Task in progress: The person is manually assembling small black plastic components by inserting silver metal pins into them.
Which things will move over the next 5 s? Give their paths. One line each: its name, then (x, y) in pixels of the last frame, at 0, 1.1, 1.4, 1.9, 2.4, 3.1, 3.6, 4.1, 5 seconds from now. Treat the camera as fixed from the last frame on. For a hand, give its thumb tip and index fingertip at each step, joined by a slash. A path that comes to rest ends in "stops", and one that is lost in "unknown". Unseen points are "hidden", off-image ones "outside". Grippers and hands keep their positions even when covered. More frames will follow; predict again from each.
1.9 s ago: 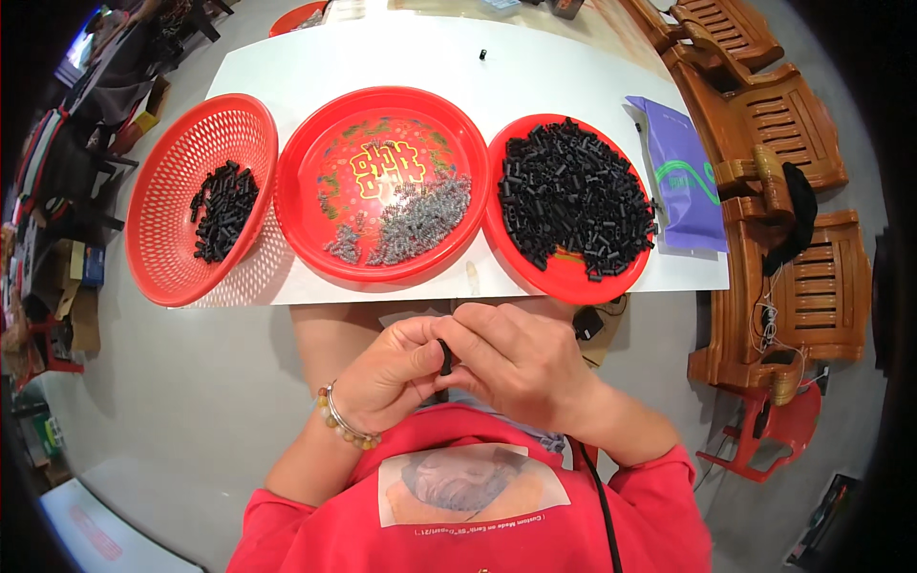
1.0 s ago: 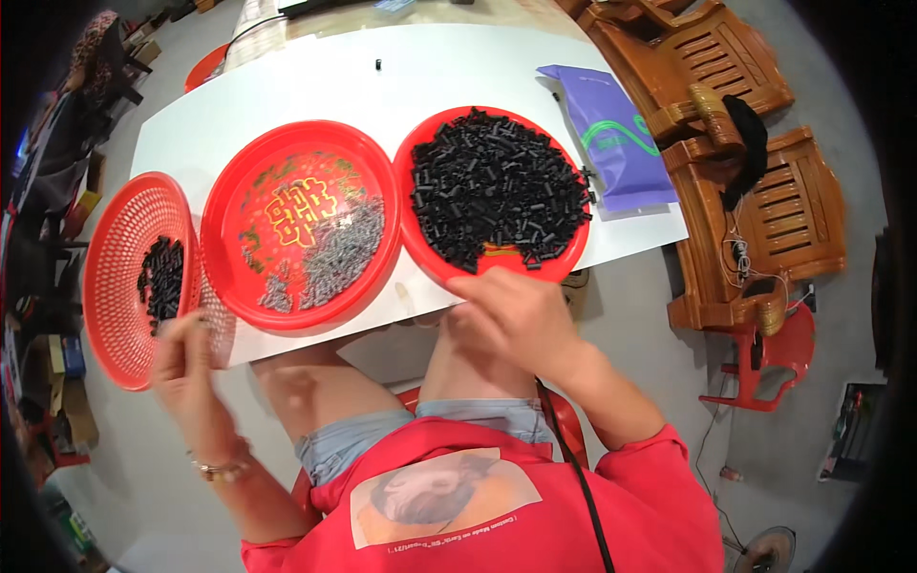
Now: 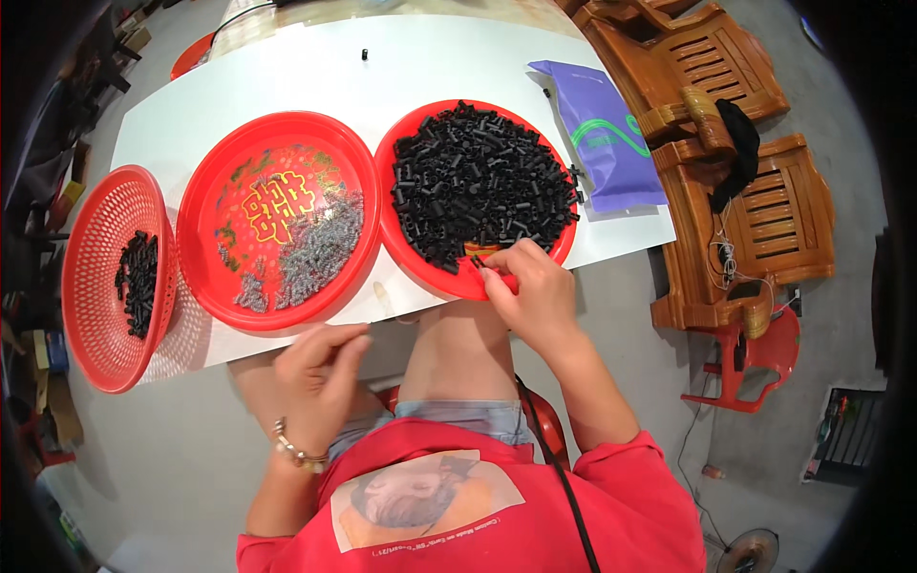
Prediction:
black plastic housing: (477, 262) (414, 330) (373, 343) (318, 360) (316, 358) (294, 349) (313, 351) (330, 366) (331, 354)
silver metal pin: hidden hidden hidden hidden hidden (298, 333) (311, 365) hidden hidden
left hand: (358, 339)/(358, 327) (404, 344)/(406, 320) (337, 360)/(339, 339) (304, 359)/(304, 350) (303, 356)/(305, 348) (281, 351)/(286, 345) (294, 351)/(296, 344) (312, 363)/(321, 353) (315, 349)/(321, 338)
right hand: (491, 272)/(495, 267) (423, 339)/(427, 326) (352, 365)/(354, 354) (288, 290)/(288, 282) (286, 292)/(283, 287) (309, 323)/(309, 310) (326, 368)/(326, 356) (398, 346)/(412, 320) (508, 253)/(510, 253)

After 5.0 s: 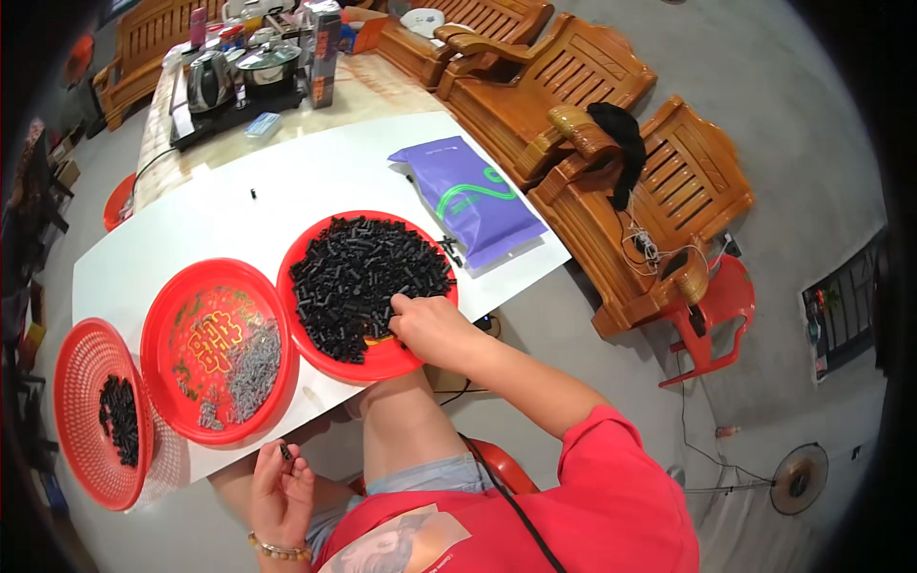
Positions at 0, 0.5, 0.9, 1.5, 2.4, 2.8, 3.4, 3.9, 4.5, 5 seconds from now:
black plastic housing: (287, 453) (275, 448) (299, 432) (307, 438) (322, 459) (325, 471) hidden hidden hidden hidden
small black plastic insert: hidden hidden (316, 445) (323, 446) (329, 471) (331, 481) hidden hidden hidden hidden
left hand: (272, 451)/(275, 441) (264, 448)/(268, 438) (285, 436)/(285, 422) (296, 442)/(294, 429) (310, 461)/(297, 428) (316, 470)/(309, 451) (236, 456)/(228, 435) (109, 438)/(105, 429) (248, 440)/(246, 431) (330, 443)/(332, 435)
right hand: (409, 332)/(411, 331) (375, 362)/(376, 353) (327, 460)/(325, 445) (335, 454)/(329, 446) (329, 475)/(301, 446) (328, 484)/(301, 457) (347, 440)/(325, 406) (408, 341)/(403, 336) (421, 330)/(418, 326) (400, 354)/(397, 346)

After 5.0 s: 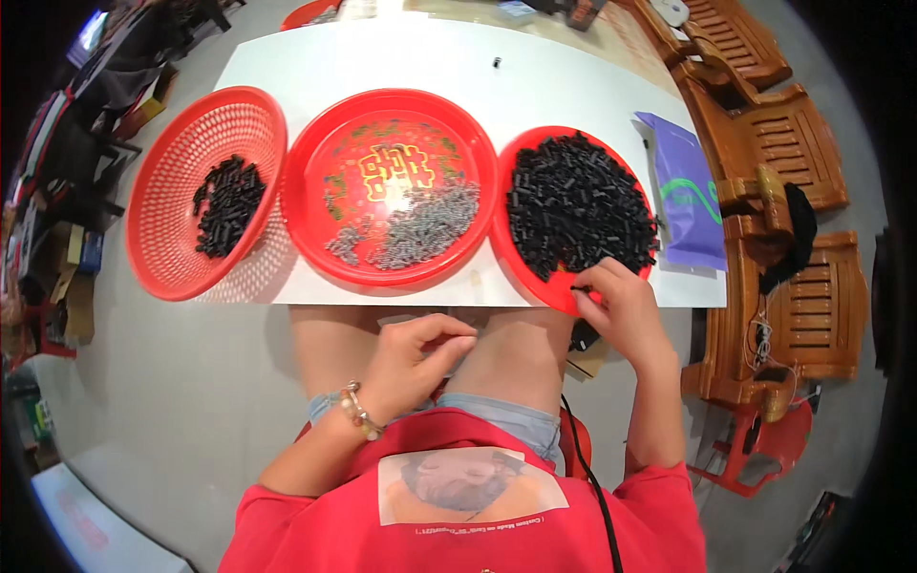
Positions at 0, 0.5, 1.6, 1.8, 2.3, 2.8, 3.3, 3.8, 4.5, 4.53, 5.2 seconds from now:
black plastic housing: (580, 289) (452, 319) (365, 298) (380, 303) (386, 300) (406, 312) (411, 319) (416, 334) (422, 367) (421, 367) hidden
small black plastic insert: hidden hidden hidden hidden (420, 318) (421, 332) (420, 336) (423, 350) hidden hidden hidden
left hand: (463, 341)/(467, 334) (424, 322)/(438, 313) (345, 291)/(353, 289) (360, 296)/(368, 291) (365, 291)/(384, 287) (384, 301)/(397, 293) (390, 310)/(400, 299) (398, 323)/(402, 282) (413, 354)/(403, 266) (413, 355)/(402, 266) (187, 218)/(187, 209)
right hand: (576, 296)/(579, 286) (444, 324)/(447, 309) (387, 319)/(391, 307) (399, 321)/(405, 312) (418, 331)/(408, 292) (417, 349)/(434, 336) (414, 356)/(431, 345) (408, 365)/(429, 330) (418, 390)/(421, 347) (419, 391)/(420, 347) (589, 282)/(590, 278)

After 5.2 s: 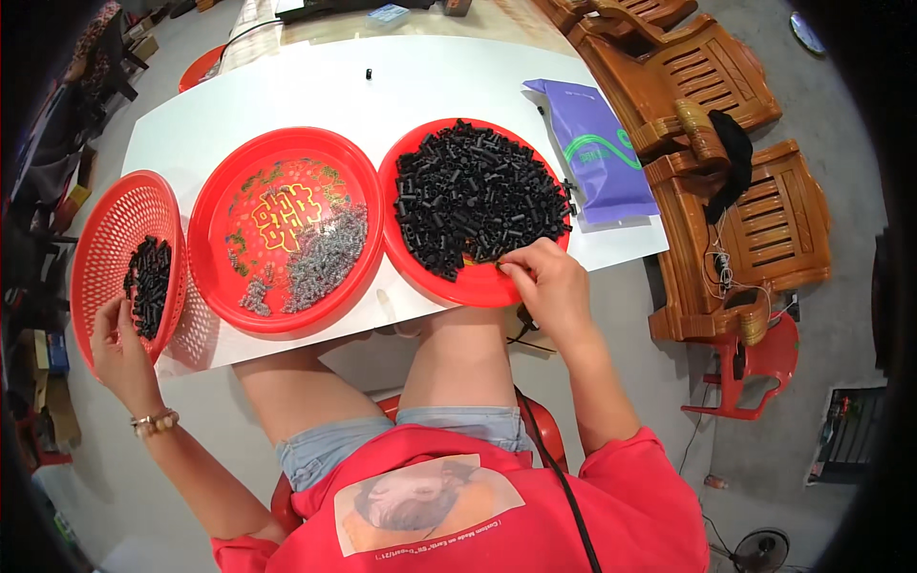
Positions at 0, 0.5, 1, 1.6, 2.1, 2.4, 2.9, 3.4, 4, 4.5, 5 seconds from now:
black plastic housing: hidden (460, 308) (398, 334) (327, 362) (299, 341) (314, 347) (341, 355) (348, 351) (358, 354) (368, 360) (376, 361)
silver metal pin: hidden hidden hidden hidden (307, 338) (319, 359) hidden hidden hidden hidden hidden
small black plastic insert: hidden hidden hidden hidden hidden hidden hidden hidden (483, 281) (388, 378) (388, 374)
left hand: (122, 305)/(121, 296) (284, 342)/(294, 332) (330, 361)/(341, 351) (314, 352)/(325, 350) (284, 340)/(296, 326) (295, 346)/(309, 331) (324, 356)/(340, 334) (328, 352)/(336, 333) (341, 360)/(347, 339) (353, 366)/(356, 340) (361, 368)/(365, 342)
right hand: (507, 267)/(508, 263) (475, 315)/(476, 303) (350, 346)/(345, 337) (303, 292)/(302, 287) (320, 329)/(311, 320) (337, 362)/(322, 353) (359, 366)/(353, 349) (489, 269)/(490, 265) (489, 286)/(492, 281) (393, 394)/(398, 380) (393, 392)/(398, 386)

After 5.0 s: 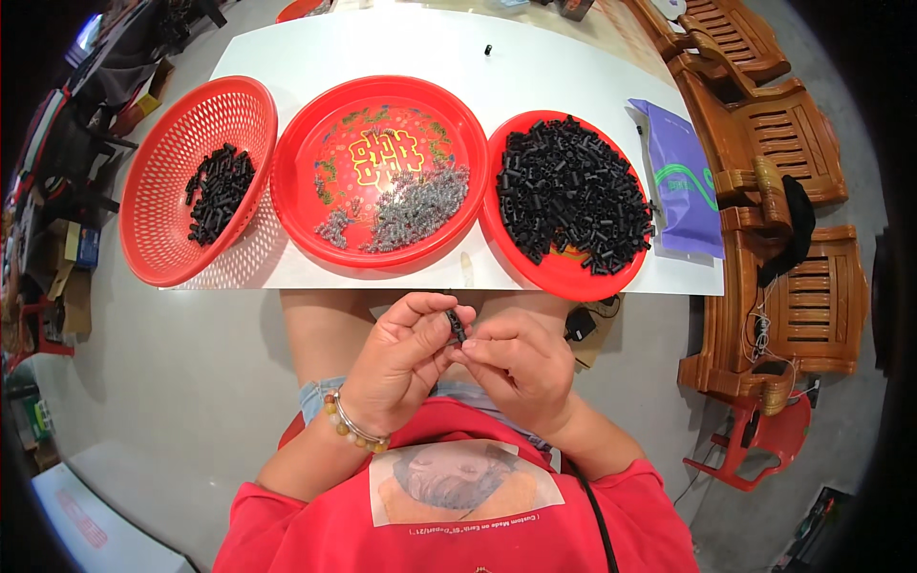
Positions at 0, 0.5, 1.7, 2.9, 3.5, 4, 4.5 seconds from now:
black plastic housing: (453, 319) (451, 323) (464, 365) hidden hidden hidden hidden
black plastic housing: hidden hidden hidden (578, 265) (473, 278) (377, 292) hidden
left hand: (436, 323)/(446, 298) (433, 323)/(445, 300) (451, 360)/(463, 286) (326, 256)/(331, 239) (365, 296)/(378, 287) (360, 297)/(365, 290) (355, 290)/(361, 277)
right hand: (458, 356)/(471, 349) (450, 360)/(467, 352) (447, 377)/(448, 336) (573, 272)/(577, 264) (388, 306)/(367, 281) (384, 232)/(381, 232) (392, 235)/(393, 229)

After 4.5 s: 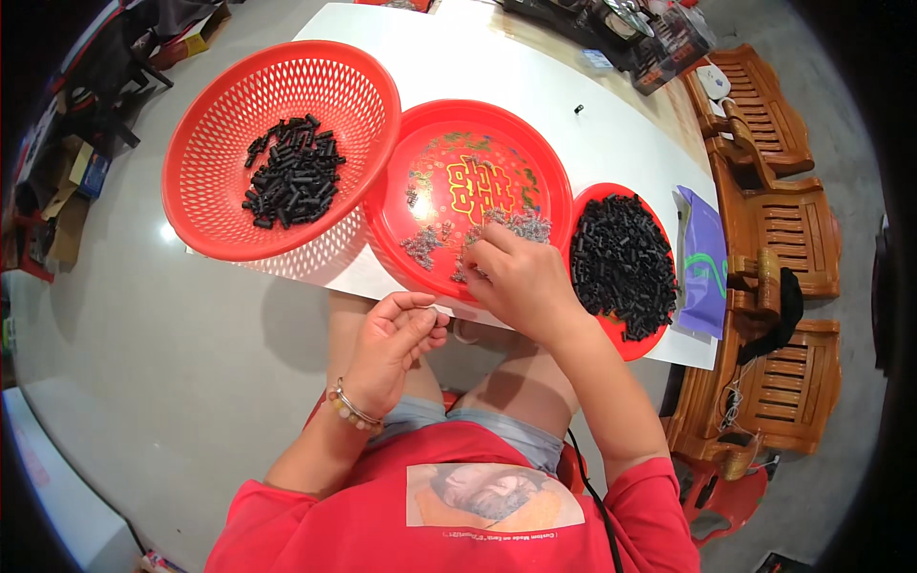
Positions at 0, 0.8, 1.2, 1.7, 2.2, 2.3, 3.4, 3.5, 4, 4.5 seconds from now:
black plastic housing: hidden hidden hidden hidden (433, 323) (431, 324) (431, 318) (427, 317) (417, 299) (442, 297)
silver metal pin: hidden hidden hidden hidden hidden hidden hidden hidden (448, 258) (452, 295)
left hand: (427, 313)/(431, 300) (430, 313)/(435, 299) (429, 312)/(434, 299) (430, 311)/(437, 300) (426, 309)/(431, 300) (425, 311)/(432, 302) (426, 321)/(436, 309) (423, 319)/(432, 308) (405, 297)/(414, 286) (426, 296)/(434, 278)
right hand: (476, 268)/(480, 264) (453, 255)/(459, 249) (448, 257)/(449, 252) (461, 257)/(464, 253) (449, 254)/(443, 250) (464, 258)/(459, 251) (446, 236)/(448, 236) (447, 240)/(449, 239) (459, 260)/(463, 253) (466, 304)/(467, 292)

